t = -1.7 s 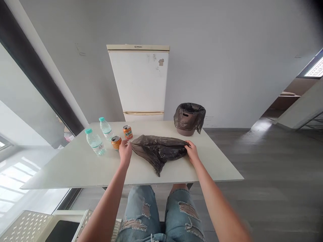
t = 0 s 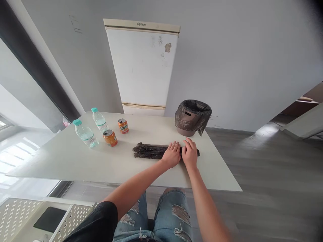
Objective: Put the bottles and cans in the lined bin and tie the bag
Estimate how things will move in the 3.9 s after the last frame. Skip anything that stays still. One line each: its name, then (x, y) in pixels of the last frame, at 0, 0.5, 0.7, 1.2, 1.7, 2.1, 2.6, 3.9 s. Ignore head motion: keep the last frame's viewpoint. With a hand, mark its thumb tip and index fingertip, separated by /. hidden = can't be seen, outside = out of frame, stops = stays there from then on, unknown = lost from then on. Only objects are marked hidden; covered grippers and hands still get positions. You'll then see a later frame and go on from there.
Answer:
orange soda can: (110, 138) (110, 138) (110, 138) (110, 138) (112, 138) (116, 140) stops
left hand: (180, 153)/(180, 145) (173, 153)/(173, 145) (159, 151)/(159, 143) (129, 149)/(125, 144) (120, 140)/(110, 139) (123, 143)/(110, 140) (181, 154)/(184, 148) (142, 149)/(140, 141)
right hand: (185, 146)/(181, 140) (179, 148)/(177, 141) (179, 148)/(177, 141) (181, 147)/(181, 141) (183, 146)/(182, 144) (189, 146)/(187, 143) (194, 147)/(190, 142) (195, 145)/(197, 144)

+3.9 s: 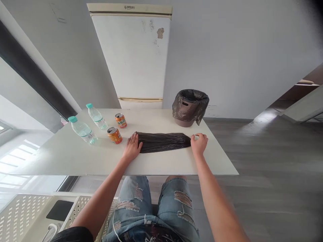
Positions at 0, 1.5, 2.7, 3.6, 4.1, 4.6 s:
black plastic bag: (161, 142) (171, 145) (159, 143) (156, 144) stops
left hand: (141, 142)/(139, 135) (144, 146)/(145, 139) (158, 143)/(157, 134) (164, 144)/(165, 135) (163, 144)/(164, 135) (150, 140)/(150, 133)
right hand: (193, 135)/(194, 134) (192, 132)/(192, 132) (163, 141)/(163, 134) (163, 140)/(161, 133) (162, 141)/(163, 133) (165, 138)/(163, 133)

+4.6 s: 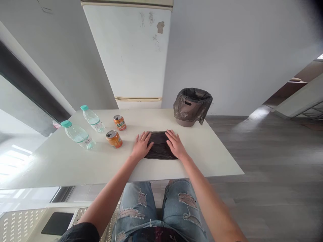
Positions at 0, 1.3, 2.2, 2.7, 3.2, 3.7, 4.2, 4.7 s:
black plastic bag: (158, 145) (160, 150) (161, 150) (163, 152) (158, 154) (156, 154) (158, 154) (158, 154)
left hand: (152, 142)/(152, 135) (146, 157)/(148, 157) (148, 141)/(146, 141) (162, 152)/(162, 146) (152, 154)/(153, 147) (165, 157)/(165, 146) (159, 156)/(157, 146) (156, 156)/(154, 145)
right hand: (168, 140)/(165, 134) (181, 160)/(174, 155) (173, 148)/(176, 146) (175, 150)/(175, 140) (164, 152)/(161, 144) (166, 151)/(163, 142) (164, 152)/(162, 142) (162, 156)/(159, 145)

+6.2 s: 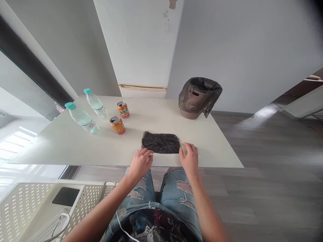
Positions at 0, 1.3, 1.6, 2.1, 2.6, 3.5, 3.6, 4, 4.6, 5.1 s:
black plastic bag: (161, 143) (156, 144) (156, 144) (154, 146) (154, 143) (155, 140) stops
left hand: (151, 155)/(154, 154) (149, 151)/(151, 150) (147, 141)/(149, 142) (146, 140)/(147, 139) (148, 141)/(147, 138) (149, 143)/(151, 143) (149, 139)/(151, 138) (152, 139)/(154, 133) (154, 142)/(155, 133) (154, 143)/(155, 133)
right hand: (183, 148)/(182, 146) (167, 153)/(164, 153) (163, 140)/(162, 143) (160, 140)/(160, 144) (159, 138)/(159, 141) (162, 143)/(159, 140) (162, 139)/(160, 136) (159, 136)/(156, 132) (155, 137)/(154, 131) (155, 137)/(153, 130)

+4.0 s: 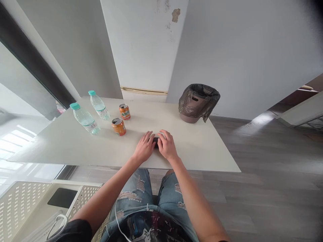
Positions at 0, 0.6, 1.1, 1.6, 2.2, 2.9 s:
black plastic bag: (156, 141) (154, 142) (155, 141) (155, 143) (209, 146) (212, 151)
left hand: (152, 141)/(154, 135) (154, 145)/(155, 136) (154, 145)/(155, 136) (143, 137)/(146, 138) (146, 138)/(147, 141) (146, 139)/(147, 141)
right hand: (159, 139)/(156, 135) (155, 139)/(154, 134) (155, 140)/(153, 132) (153, 146)/(152, 137) (207, 146)/(212, 143) (205, 101)/(202, 99)

